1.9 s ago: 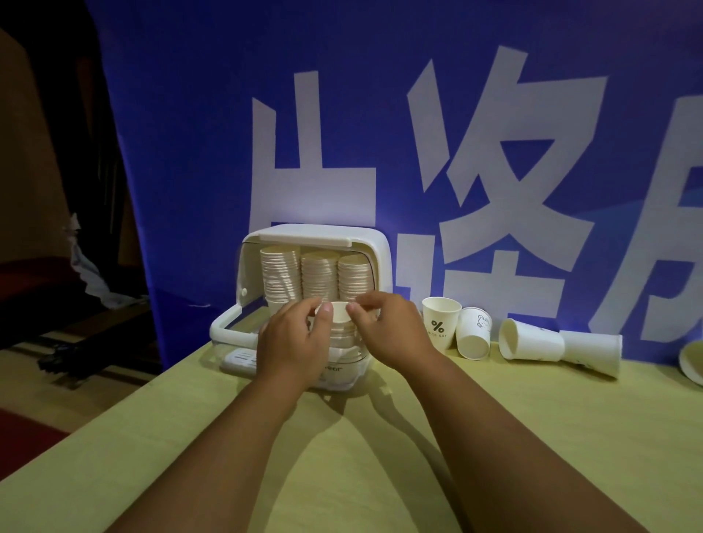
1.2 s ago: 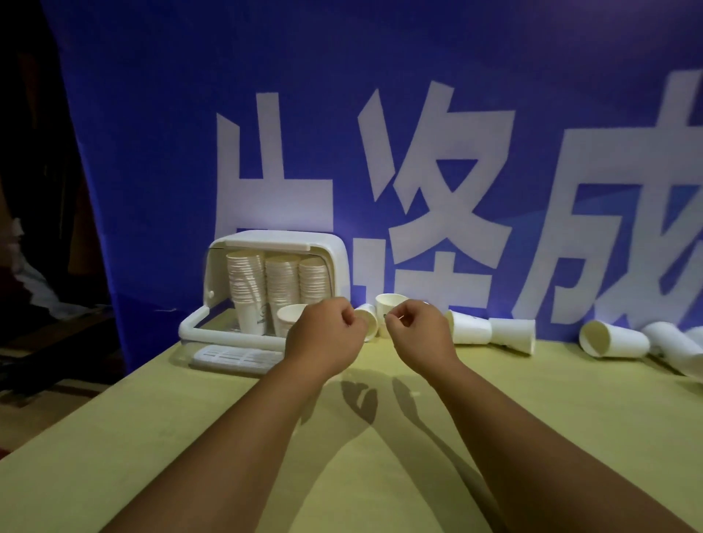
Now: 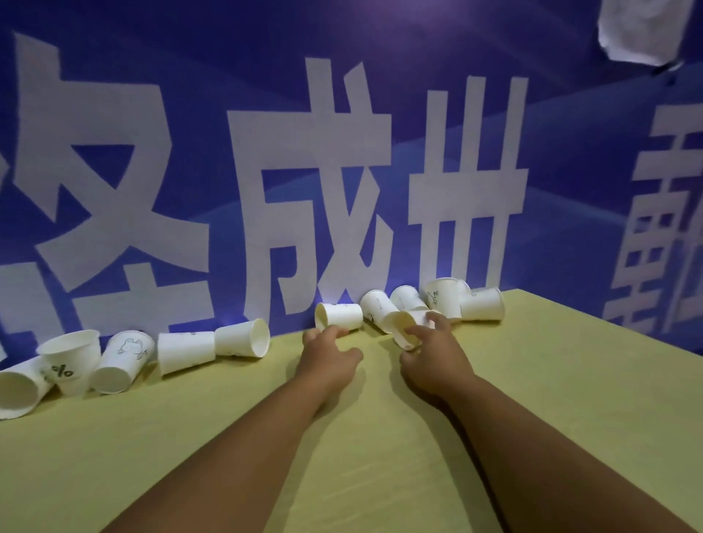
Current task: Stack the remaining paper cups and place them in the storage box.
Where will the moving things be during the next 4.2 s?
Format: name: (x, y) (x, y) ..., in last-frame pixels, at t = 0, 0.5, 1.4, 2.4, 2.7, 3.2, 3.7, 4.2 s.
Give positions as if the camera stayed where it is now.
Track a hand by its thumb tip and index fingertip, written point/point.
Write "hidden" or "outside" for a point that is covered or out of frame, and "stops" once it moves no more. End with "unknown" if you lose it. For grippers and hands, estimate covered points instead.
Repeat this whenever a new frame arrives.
white paper cup with percent logo: (339, 316) (342, 324) (118, 396) outside outside hidden hidden hidden
white paper cup: (413, 326) (406, 318) (245, 351) (30, 297) outside outside outside hidden
left hand: (358, 348)/(345, 327) (340, 343)/(332, 318) (78, 396)/(32, 390) outside outside outside outside outside
right hand: (403, 349)/(404, 325) (392, 348)/(416, 307) (132, 388)/(194, 324) outside outside outside outside (51, 382)/(55, 370)

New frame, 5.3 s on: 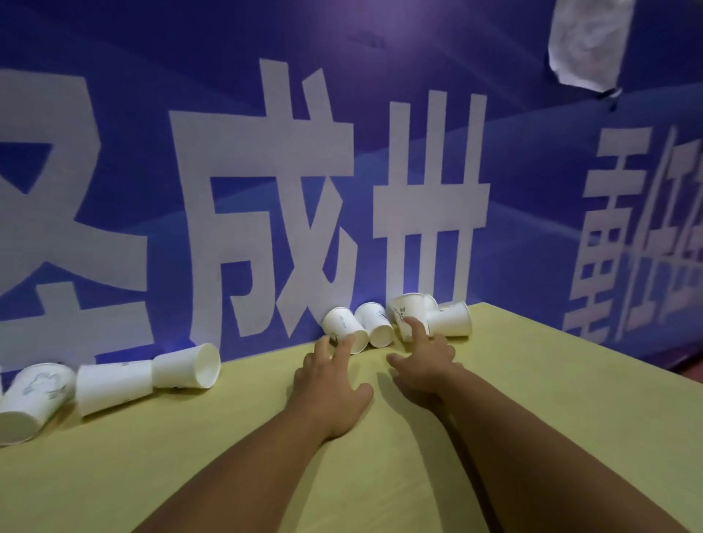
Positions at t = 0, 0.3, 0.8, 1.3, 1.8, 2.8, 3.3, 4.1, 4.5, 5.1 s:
white paper cup with blue round logo: (345, 329) (345, 329) (340, 330) (333, 327) (312, 328) outside outside outside outside hidden
white paper cup with small lettering: (410, 315) (410, 315) (395, 313) (390, 312) (372, 293) (0, 380) outside outside outside outside
left hand: (369, 383)/(351, 333) (379, 359)/(366, 318) (348, 342)/(328, 326) (342, 335)/(313, 319) (328, 331)/(293, 320) outside unknown
right hand: (385, 351)/(406, 318) (385, 338)/(394, 317) (382, 335)/(397, 302) (372, 344)/(379, 321) (368, 322)/(365, 302) (49, 396)/(37, 382) outside outside outside outside

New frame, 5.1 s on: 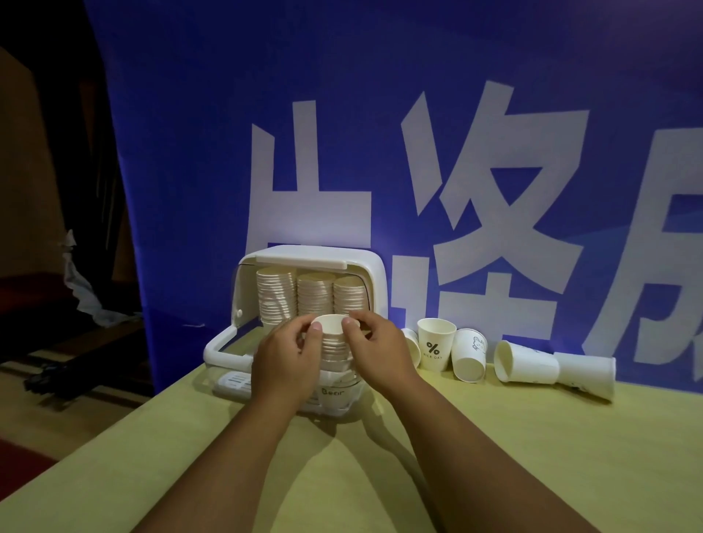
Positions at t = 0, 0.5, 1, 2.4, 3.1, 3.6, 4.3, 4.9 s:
white paper cup with small dark print: outside outside outside outside outside outside (407, 319) (328, 293)
white HELLO smiley paper cup: outside outside outside outside outside outside (474, 320) (389, 259)
left hand: (313, 322)/(317, 315) (364, 338)/(356, 352) (663, 416)/(656, 432) outside outside outside/(684, 378) (430, 350)/(389, 311) (352, 315)/(302, 267)
right hand: (347, 315)/(346, 308) (400, 330)/(401, 328) outside outside outside outside (488, 315)/(498, 325) (404, 254)/(404, 256)

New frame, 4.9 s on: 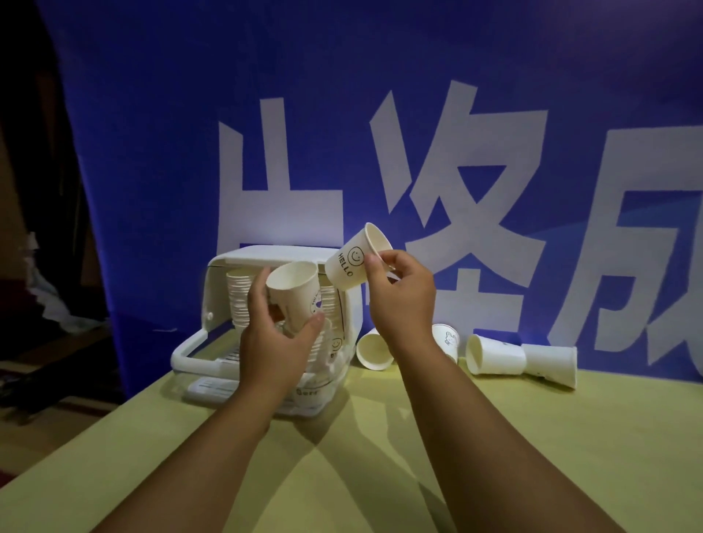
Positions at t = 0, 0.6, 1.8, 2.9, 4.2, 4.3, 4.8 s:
white paper cup with small dark print: (295, 293) (307, 330) hidden hidden hidden hidden hidden
white HELLO smiley paper cup: (357, 258) (332, 267) (297, 327) hidden hidden hidden hidden
white paper cup with blue round logo: outside outside outside outside (537, 335) (508, 329) (385, 277)
plain white paper cup: (549, 364) (549, 364) (549, 364) (561, 367) (444, 344) (420, 335) (303, 272)
left hand: (321, 315)/(269, 268) (326, 339)/(291, 307) (304, 322)/(293, 310) (568, 386)/(574, 339) (474, 371)/(434, 332) (450, 360)/(412, 329) (329, 283)/(278, 249)
right hand: (372, 253)/(371, 255) (334, 278)/(337, 271) (354, 315)/(357, 308) outside (555, 357)/(569, 336) (524, 346)/(536, 334) (383, 292)/(390, 291)

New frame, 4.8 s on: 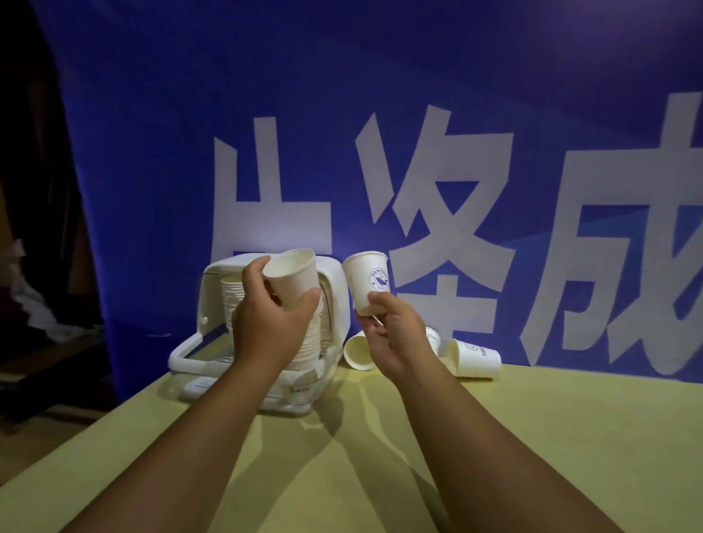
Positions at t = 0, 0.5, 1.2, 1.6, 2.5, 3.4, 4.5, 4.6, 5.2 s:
white paper cup with blue round logo: (368, 282) (349, 285) (313, 290) (293, 308) hidden hidden hidden hidden hidden
plain white paper cup: (293, 278) (287, 299) (287, 322) hidden hidden hidden hidden hidden hidden
white HELLO smiley paper cup: (473, 360) (473, 360) (473, 360) (473, 360) (473, 360) (474, 369) (393, 303) (372, 293) (349, 271)
white paper cup with cartoon animal: (432, 341) (432, 341) (432, 341) (432, 341) hidden (437, 348) (331, 297) (308, 282) (292, 305)
left hand: (317, 288)/(271, 257) (306, 310)/(270, 277) (281, 338)/(284, 310) (275, 318)/(266, 287) (361, 339)/(358, 344) (442, 369)/(432, 368) (354, 327)/(316, 270) (333, 313)/(289, 259) (308, 322)/(276, 273)
right hand: (365, 296)/(373, 295) (332, 286)/(345, 283) (290, 308)/(324, 276) (306, 296)/(321, 282) (400, 339)/(402, 330) (472, 392)/(483, 353) (376, 309)/(400, 286) (355, 297)/(381, 276) (328, 274)/(361, 255)

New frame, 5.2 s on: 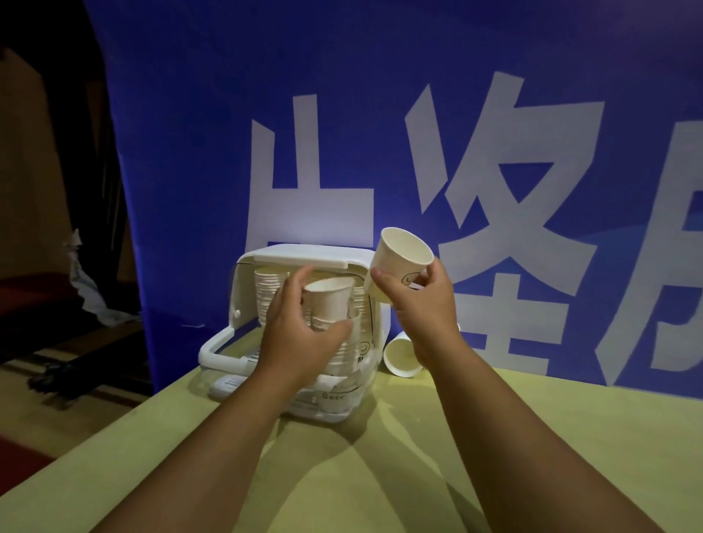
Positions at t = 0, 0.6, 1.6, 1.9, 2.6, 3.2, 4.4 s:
white HELLO smiley paper cup: (398, 265) (349, 287) (337, 312) hidden hidden hidden hidden
white paper cup with percent logo: (445, 345) (445, 345) (445, 345) (445, 345) (445, 345) (478, 331) (392, 251)
white paper cup with black print: (402, 355) (402, 355) (402, 355) (402, 355) (403, 350) (424, 345) (330, 283)
left hand: (350, 322)/(314, 264) (320, 320)/(324, 291) (326, 309)/(321, 300) (421, 377)/(423, 369) (428, 380)/(427, 341) (427, 353)/(426, 327) (330, 284)/(326, 285)
right hand: (374, 268)/(412, 247) (329, 305)/(360, 272) (388, 310)/(389, 308) (445, 365)/(450, 337) (455, 384)/(451, 333) (471, 347)/(488, 335) (384, 238)/(424, 224)

